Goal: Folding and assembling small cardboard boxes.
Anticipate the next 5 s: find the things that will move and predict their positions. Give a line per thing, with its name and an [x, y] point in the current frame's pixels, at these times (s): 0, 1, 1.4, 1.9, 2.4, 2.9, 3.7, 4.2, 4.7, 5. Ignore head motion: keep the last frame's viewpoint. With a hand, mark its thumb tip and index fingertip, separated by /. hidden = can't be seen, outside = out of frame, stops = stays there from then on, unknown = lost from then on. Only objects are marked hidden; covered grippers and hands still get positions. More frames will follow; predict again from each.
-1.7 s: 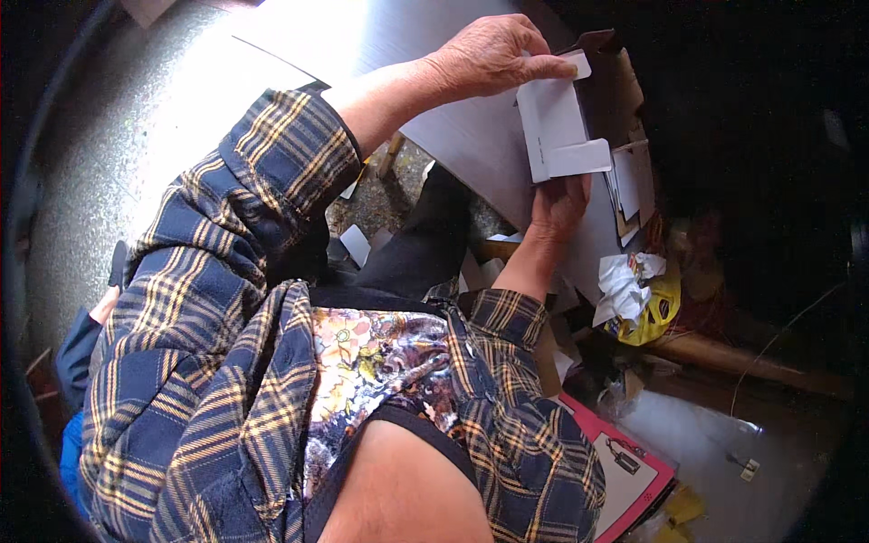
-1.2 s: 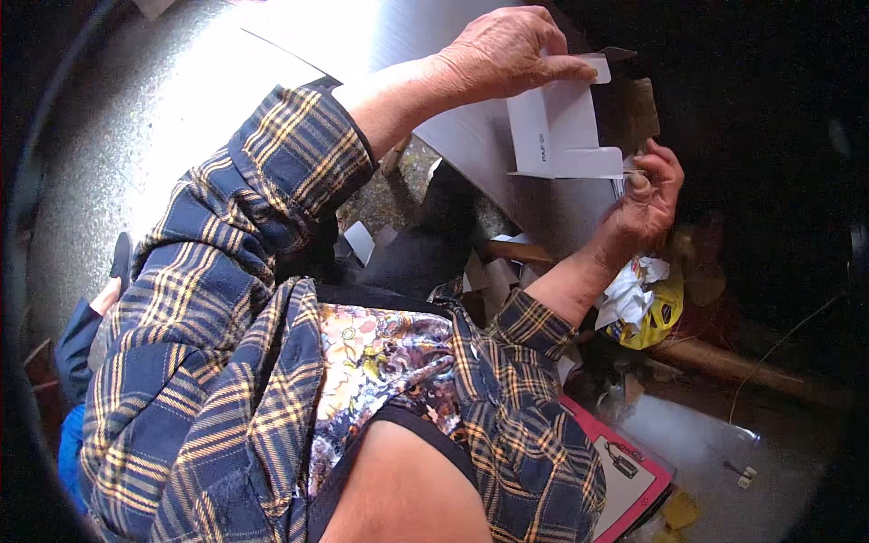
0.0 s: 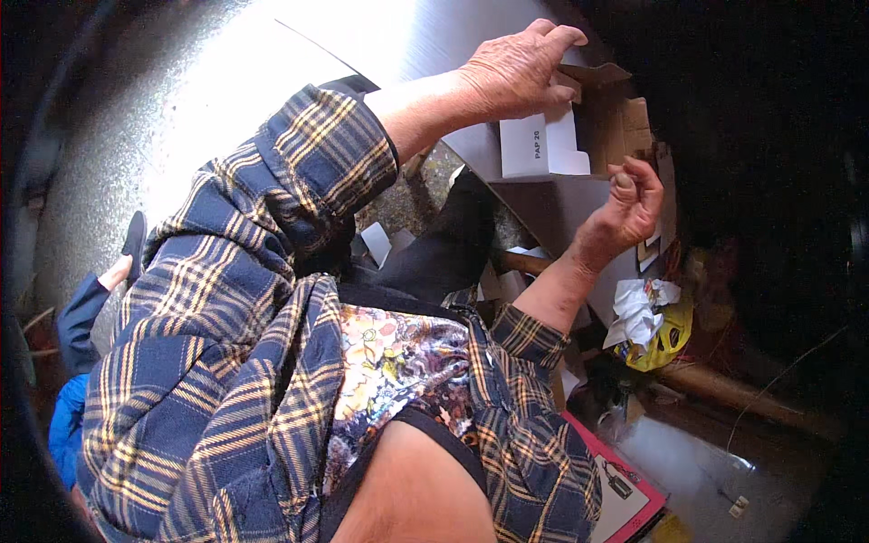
small white cardboard box: [565, 130] [572, 143] [574, 144] [568, 141] [560, 145] stops
left hand: [571, 93]/[577, 39] [575, 101]/[600, 89] [585, 106]/[599, 102] [583, 112]/[588, 104] [573, 113]/[590, 93] [571, 114]/[589, 94] [562, 123]/[586, 97] [568, 106]/[584, 92] [567, 114]/[582, 100] [567, 115]/[581, 99]
right hand: [622, 166]/[631, 163] [588, 150]/[643, 147] [588, 154]/[644, 138] [590, 149]/[643, 140] [584, 138]/[602, 136] [585, 138]/[613, 123] [598, 142]/[615, 127] [600, 139]/[606, 128] [581, 135]/[608, 113] [582, 135]/[607, 114]

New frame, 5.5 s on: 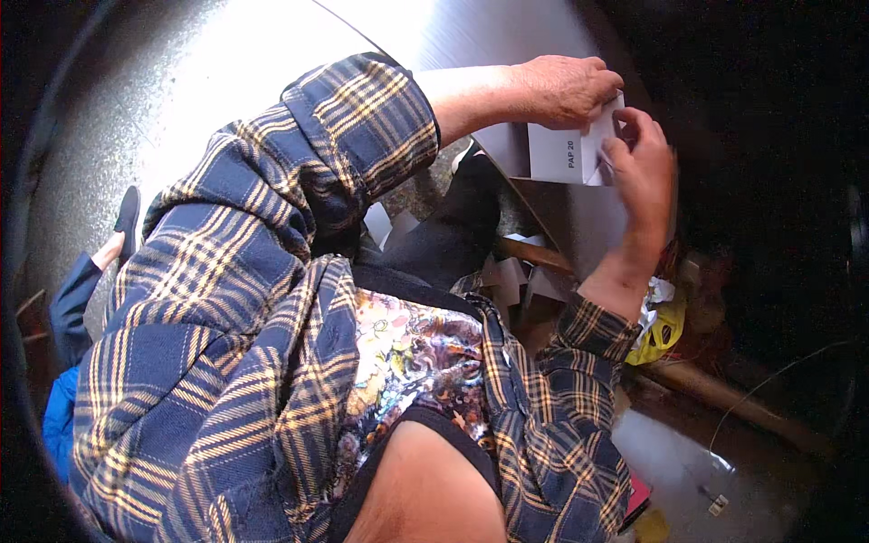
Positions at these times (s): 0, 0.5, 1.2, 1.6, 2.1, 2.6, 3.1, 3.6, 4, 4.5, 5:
small white cardboard box: [576, 144] [578, 146] [574, 156] [633, 121] [605, 138] [608, 132] [608, 122] [654, 153] [651, 126] [638, 150] [613, 121]
left hand: [602, 107]/[612, 91] [602, 80]/[607, 61] [624, 106]/[621, 86] [608, 56]/[587, 27] [600, 119]/[604, 67] [586, 87]/[611, 72] [560, 78]/[575, 72] [630, 127]/[625, 98] [626, 86]/[611, 83] [631, 81]/[609, 88] [610, 100]/[596, 62]
right hand: [613, 140]/[629, 118] [617, 137]/[627, 124] [628, 159]/[617, 132] [608, 137]/[633, 100] [612, 179]/[672, 173] [563, 160]/[600, 142] [562, 157]/[610, 140] [593, 182]/[677, 191] [587, 175]/[667, 167] [654, 197]/[626, 148] [573, 160]/[638, 167]

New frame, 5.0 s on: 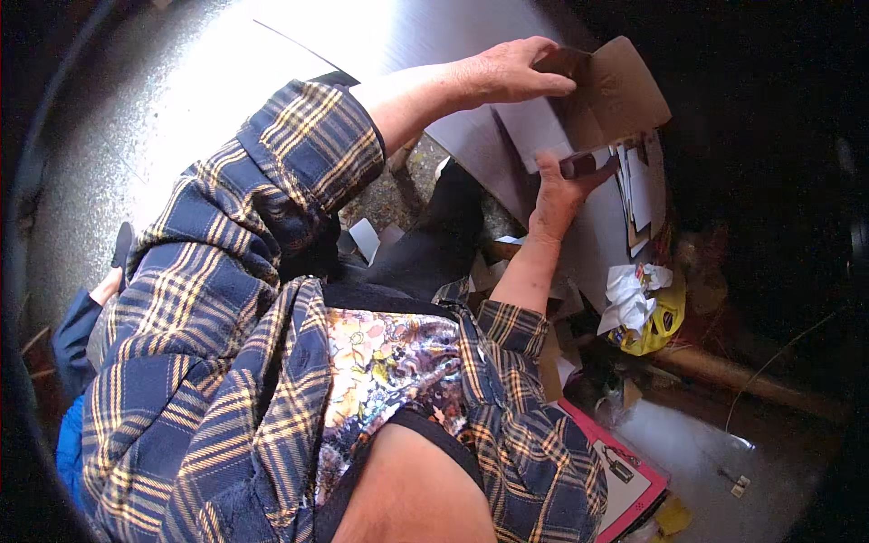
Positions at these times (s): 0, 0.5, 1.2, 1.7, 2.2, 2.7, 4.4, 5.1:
small white cardboard box: [573, 109] [563, 116] [544, 123] [553, 112] [674, 496] hidden hidden hidden
small white cardboard box: [644, 183] [644, 183] [644, 183] [644, 183] [644, 183] [651, 188] [529, 129] [545, 139]
left hand: [572, 88]/[557, 52] [547, 84]/[560, 49] [564, 82]/[571, 56] [574, 51]/[560, 18] [546, 64]/[548, 26] [549, 90]/[561, 57] [522, 75]/[549, 63] [534, 94]/[550, 86]
right hand: [544, 153]/[613, 152] [557, 147]/[617, 141] [567, 150]/[613, 129] [521, 159]/[544, 139] [700, 304]/[727, 261] [646, 205]/[652, 221] [570, 172]/[562, 154] [581, 141]/[584, 119]

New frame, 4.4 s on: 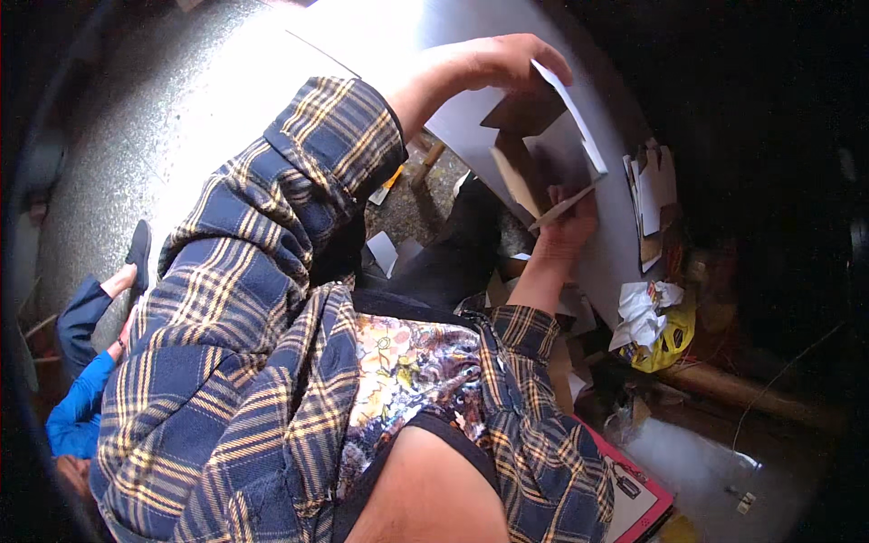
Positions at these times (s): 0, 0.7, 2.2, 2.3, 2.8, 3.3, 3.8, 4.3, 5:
small white cardboard box: [546, 147] [561, 156] [552, 202] [555, 205] [546, 189] [545, 182] [532, 173] [536, 173] [553, 173]
left hand: [539, 93]/[565, 81] [551, 112]/[566, 104] [600, 190]/[595, 141] [598, 198]/[594, 149] [583, 189]/[573, 135] [595, 169]/[557, 120] [593, 125]/[550, 102] [591, 121]/[575, 97] [622, 157]/[606, 138]
right hand: [585, 189]/[577, 171] [596, 158]/[599, 137] [592, 173]/[595, 155] [594, 173]/[595, 158] [606, 204]/[593, 151] [601, 184]/[586, 159] [625, 185]/[578, 152] [619, 178]/[589, 153] [615, 151]/[594, 130]

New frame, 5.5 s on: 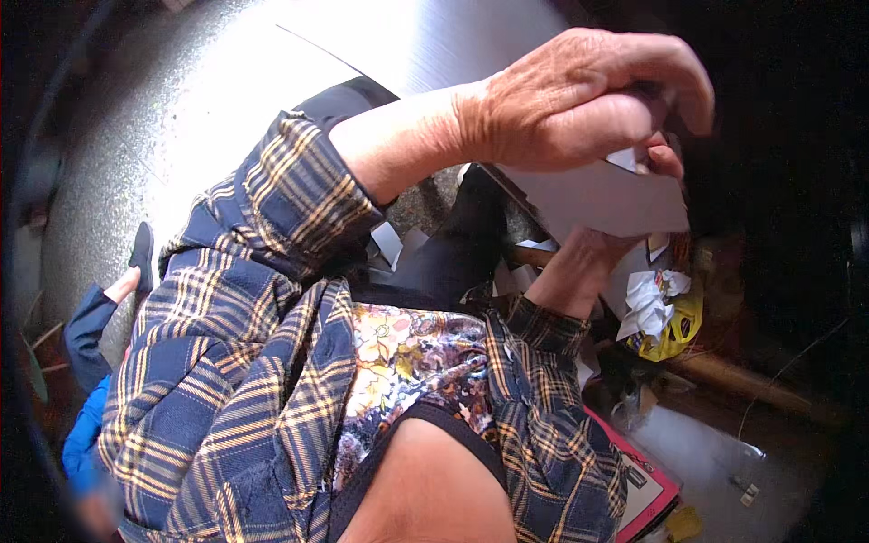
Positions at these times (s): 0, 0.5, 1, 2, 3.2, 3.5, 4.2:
small white cardboard box: [591, 187] [566, 156] [551, 135] [561, 123] [555, 114] [562, 122] [563, 118]
left hand: [666, 123]/[702, 121] [597, 116]/[606, 43] [561, 111]/[544, 78] [581, 94]/[555, 58] [583, 94]/[563, 61] [541, 125]/[567, 62] [577, 103]/[568, 54]
right hand: [640, 163]/[659, 147] [612, 149]/[635, 132] [591, 158]/[597, 141] [568, 165]/[605, 141] [564, 115]/[572, 119] [599, 133]/[608, 125] [575, 154]/[636, 121]

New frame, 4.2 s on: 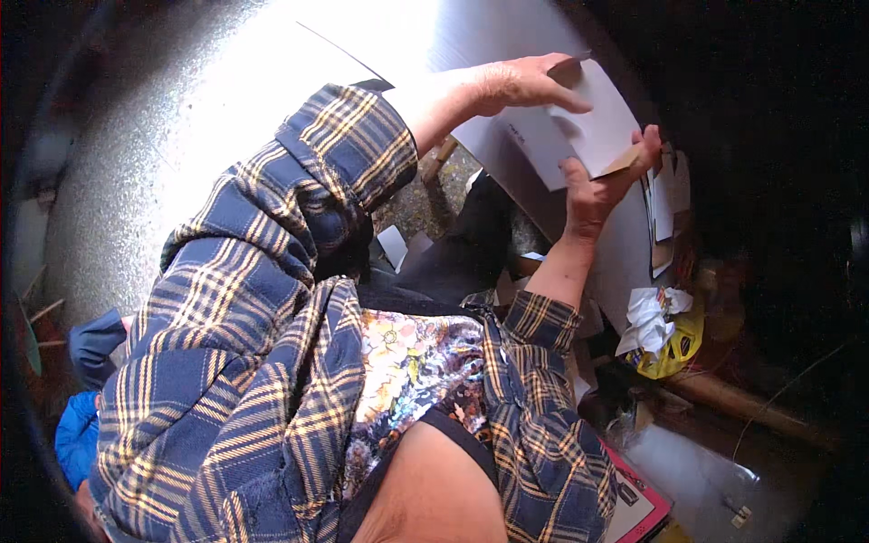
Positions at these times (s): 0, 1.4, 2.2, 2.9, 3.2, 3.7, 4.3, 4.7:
small white cardboard box: [573, 125] [585, 104] [571, 138] [578, 138] [574, 112] [581, 119] [593, 124] [584, 123]
left hand: [587, 110]/[580, 68] [577, 118]/[604, 47] [557, 99]/[591, 74] [593, 96]/[605, 74] [581, 61]/[580, 40] [584, 92]/[567, 47] [575, 139]/[585, 65] [592, 117]/[560, 77]
right hand: [583, 159]/[642, 130] [591, 139]/[618, 123] [599, 165]/[641, 156] [642, 147]/[639, 144] [609, 139]/[647, 123] [581, 154]/[604, 139] [614, 173]/[587, 146] [594, 173]/[591, 149]

